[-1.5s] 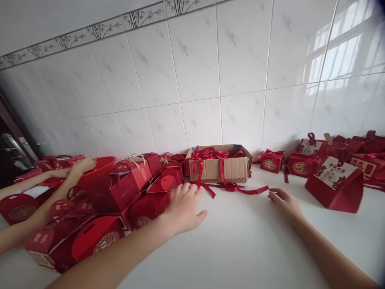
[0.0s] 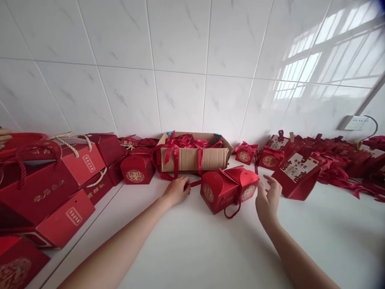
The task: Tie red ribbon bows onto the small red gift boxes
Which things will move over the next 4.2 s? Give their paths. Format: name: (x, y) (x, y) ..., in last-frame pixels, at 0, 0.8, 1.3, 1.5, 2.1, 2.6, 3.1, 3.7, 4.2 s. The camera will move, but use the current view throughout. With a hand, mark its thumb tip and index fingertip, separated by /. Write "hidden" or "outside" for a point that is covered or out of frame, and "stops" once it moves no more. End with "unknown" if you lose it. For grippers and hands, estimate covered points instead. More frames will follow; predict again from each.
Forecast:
red satin ribbon: hidden (197, 211) (209, 205) (220, 205) (275, 209) (268, 212) (240, 215) (214, 206) (209, 214)
red satin ribbon: hidden (233, 257) (242, 266) (240, 264) (225, 240) (142, 195) (148, 195) stops
left hand: (188, 187)/(189, 188) outside outside outside (245, 275)/(238, 266) (194, 194)/(198, 185) (212, 221)/(220, 202) (194, 179)/(202, 193) (185, 174)/(197, 181)
right hand: (259, 183)/(260, 177) (209, 217)/(210, 219) (221, 207)/(224, 213) (237, 196)/(236, 202) (297, 189)/(299, 188) (280, 184)/(281, 184) (211, 223)/(206, 225) (216, 212)/(214, 210) (213, 220)/(219, 234)

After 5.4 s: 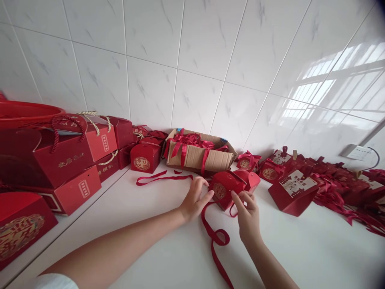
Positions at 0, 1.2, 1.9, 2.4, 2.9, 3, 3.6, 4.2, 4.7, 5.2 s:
small red hexagonal gift box: (226, 189) (215, 184) (217, 186) stops
left hand: (213, 193)/(210, 187) (214, 202)/(203, 168) (214, 205)/(208, 174) (212, 205)/(209, 175) (212, 206)/(211, 176) stops
right hand: (233, 192)/(235, 204) (228, 196)/(229, 206) (231, 201)/(232, 210) (232, 202)/(233, 212) (234, 203)/(232, 211) (234, 203)/(231, 211) (230, 198)/(234, 211) (231, 197)/(229, 199) (232, 197)/(231, 200) (230, 195)/(235, 195)

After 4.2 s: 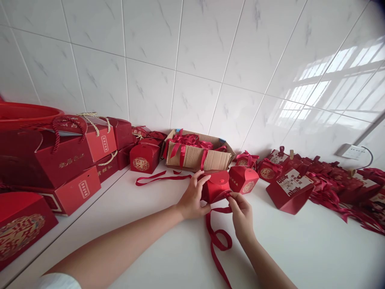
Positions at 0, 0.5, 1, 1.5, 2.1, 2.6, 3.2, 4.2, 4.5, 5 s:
small red hexagonal gift box: (215, 186) (216, 186) (216, 187) (216, 187) (216, 188) (217, 190) (217, 191) (218, 195) stops
red satin ribbon: (217, 237) (216, 237) (216, 236) (216, 237) (216, 236) (216, 237) (216, 238) (233, 236) stops
left hand: (210, 204)/(210, 176) (208, 204)/(211, 176) (208, 204)/(211, 177) (208, 204)/(210, 176) (209, 206)/(209, 176) (208, 208)/(211, 178) (208, 208)/(212, 178) (208, 209)/(217, 185) stops
right hand: (229, 196)/(227, 198) (230, 196)/(229, 198) (228, 194)/(232, 193) (228, 194)/(228, 192) (229, 198)/(227, 192) (226, 201)/(221, 202) (233, 195)/(232, 199) (235, 190)/(238, 188) (233, 191)/(240, 191) (234, 191)/(238, 193)

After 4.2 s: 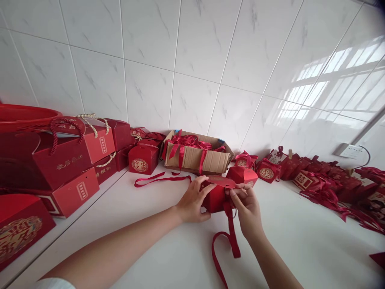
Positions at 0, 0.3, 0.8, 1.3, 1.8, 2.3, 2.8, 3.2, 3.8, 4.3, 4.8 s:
small red hexagonal gift box: (217, 195) (217, 195) (217, 196) (218, 196) (218, 195) (220, 196) (219, 196) (215, 190) (217, 192) (204, 177) (207, 181)
red satin ribbon: (232, 237) (234, 237) (235, 236) (235, 237) (235, 237) (236, 237) (235, 237) (236, 235) (236, 234) (209, 220) (218, 217)
left hand: (207, 209)/(216, 185) (207, 210)/(217, 188) (207, 210)/(217, 188) (207, 211)/(217, 188) (207, 211)/(218, 188) (207, 211)/(218, 189) (207, 212)/(218, 190) (207, 205)/(211, 180) (206, 207)/(213, 183) (203, 188)/(192, 166) (209, 194)/(199, 169)
right hand: (234, 191)/(237, 188) (231, 191)/(238, 191) (232, 191)/(237, 193) (234, 192)/(232, 192) (234, 193)/(233, 190) (234, 192)/(239, 186) (228, 195)/(227, 189) (229, 194)/(227, 190) (237, 193)/(238, 192) (226, 192)/(222, 189) (232, 191)/(229, 189)

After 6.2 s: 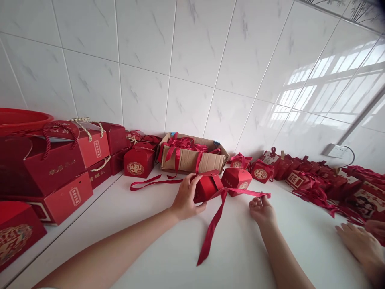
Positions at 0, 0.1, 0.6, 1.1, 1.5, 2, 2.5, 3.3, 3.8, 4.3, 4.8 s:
small red hexagonal gift box: (208, 188) (208, 188) (215, 195) (214, 195) (214, 195) (214, 196) stops
red satin ribbon: (221, 205) (222, 204) (225, 221) (225, 221) (225, 222) (225, 222) stops
left hand: (204, 201)/(203, 176) (204, 202)/(203, 176) (204, 209)/(212, 185) (203, 209)/(210, 181) (203, 209)/(210, 180) (204, 209)/(211, 183) (204, 210)/(212, 183) (206, 213)/(215, 189) stops
right hand: (265, 190)/(261, 198) (268, 191)/(265, 200) (239, 187)/(231, 187) (230, 190)/(225, 200) (229, 190)/(225, 199) (229, 191)/(225, 200) (231, 191)/(225, 193) (229, 193)/(226, 190) (231, 191)/(228, 190) stops

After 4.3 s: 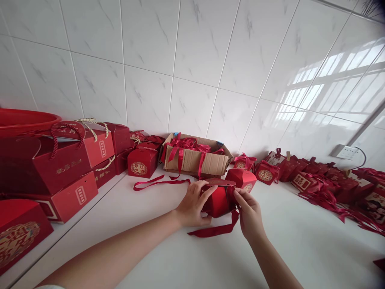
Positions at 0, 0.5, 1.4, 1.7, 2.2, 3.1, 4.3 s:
small red hexagonal gift box: (218, 198) (218, 199) (218, 200) (218, 200) (219, 199) (218, 200) (199, 181)
red satin ribbon: (230, 226) (229, 227) (228, 227) (228, 227) (228, 227) (228, 227) (202, 173)
left hand: (208, 212)/(217, 187) (208, 213)/(217, 190) (209, 214)/(218, 191) (209, 215)/(218, 191) (209, 215)/(219, 192) (209, 216)/(219, 192) (205, 212)/(214, 200)
right hand: (236, 192)/(232, 191) (234, 191)/(231, 190) (234, 191)/(231, 190) (233, 192)/(231, 190) (234, 192)/(236, 192) (233, 195)/(230, 191) (203, 221)/(197, 222)

